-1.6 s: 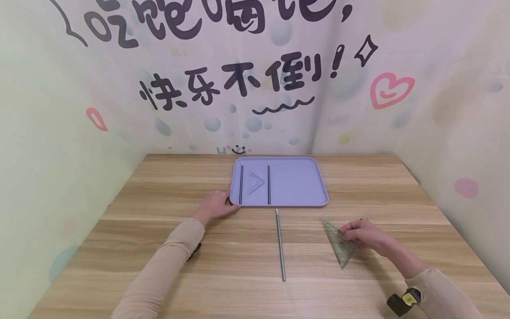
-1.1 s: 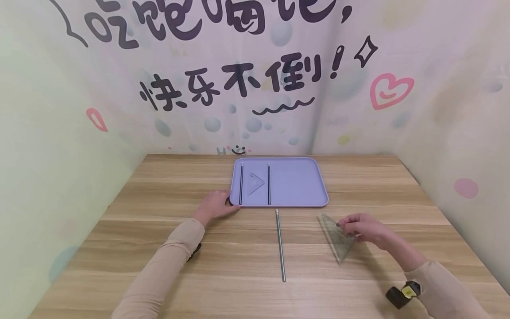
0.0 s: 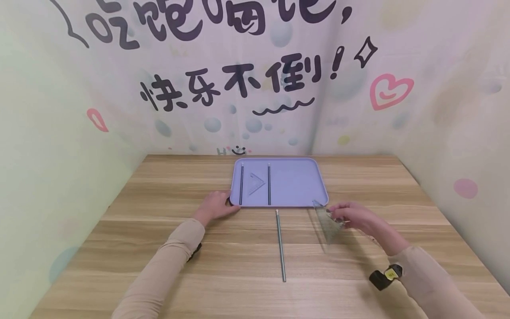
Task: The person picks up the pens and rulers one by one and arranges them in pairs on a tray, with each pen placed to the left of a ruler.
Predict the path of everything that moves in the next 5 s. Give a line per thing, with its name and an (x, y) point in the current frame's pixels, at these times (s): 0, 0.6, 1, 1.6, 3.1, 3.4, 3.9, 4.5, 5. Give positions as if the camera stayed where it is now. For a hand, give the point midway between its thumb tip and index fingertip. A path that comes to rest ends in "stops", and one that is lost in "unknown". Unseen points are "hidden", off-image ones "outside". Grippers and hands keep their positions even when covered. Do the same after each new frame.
teal transparent triangle ruler: (328, 222) (318, 214) (311, 210) (305, 204) (295, 193) (294, 192) (293, 191) (289, 189) (287, 188)
right hand: (327, 215) (320, 208) (313, 205) (308, 199) (298, 188) (297, 187) (295, 186) (293, 182) (292, 183)

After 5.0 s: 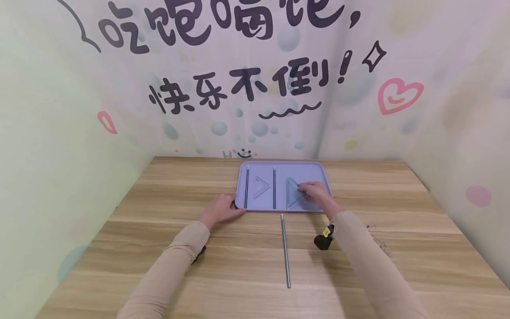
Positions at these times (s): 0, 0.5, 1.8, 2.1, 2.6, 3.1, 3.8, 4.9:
right hand: (298, 187) (296, 186) (293, 182) (292, 182) (291, 183) (293, 186) (292, 185) (288, 183)

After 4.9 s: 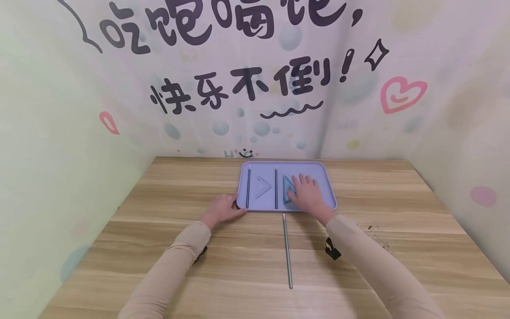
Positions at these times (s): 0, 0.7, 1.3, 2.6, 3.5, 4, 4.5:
right hand: (290, 183) (283, 191) unknown

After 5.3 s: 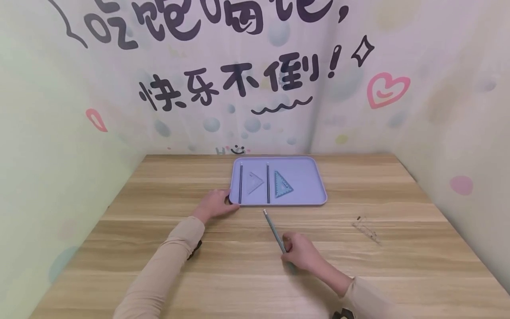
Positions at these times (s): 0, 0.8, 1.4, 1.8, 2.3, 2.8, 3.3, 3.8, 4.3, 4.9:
gray-green pencil: (278, 238) (283, 241) (285, 237) (288, 230) (290, 229) (293, 222) (295, 219) (298, 214) (299, 209) (300, 206)
right hand: (281, 248) (286, 249) (289, 247) (292, 240) (293, 237) (296, 230) (297, 227) (300, 223) (302, 219) (302, 215)

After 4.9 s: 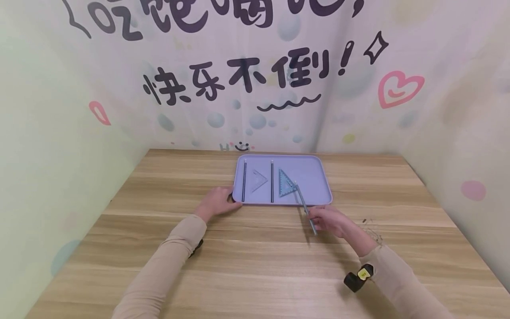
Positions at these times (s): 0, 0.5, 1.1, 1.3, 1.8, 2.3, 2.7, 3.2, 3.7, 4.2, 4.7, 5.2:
gray-green pencil: (304, 206) (307, 202) (308, 192) (308, 190) (309, 186) (308, 183) (308, 181) (306, 179) (303, 180) stops
right hand: (307, 216) (307, 211) (308, 201) (308, 199) (309, 193) (309, 190) (307, 186) (305, 185) (303, 186) stops

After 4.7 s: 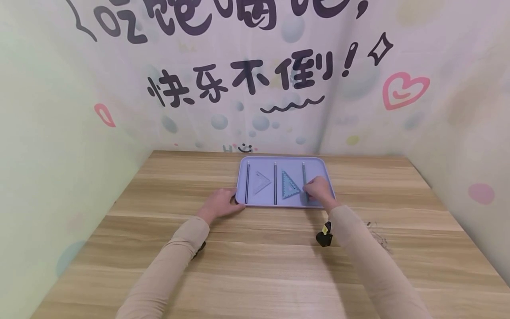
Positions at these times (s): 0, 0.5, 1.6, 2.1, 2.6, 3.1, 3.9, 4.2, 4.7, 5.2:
right hand: (306, 189) (305, 190) (308, 184) (318, 187) (322, 191) (320, 197) (321, 207) (329, 209) (340, 216) (352, 217)

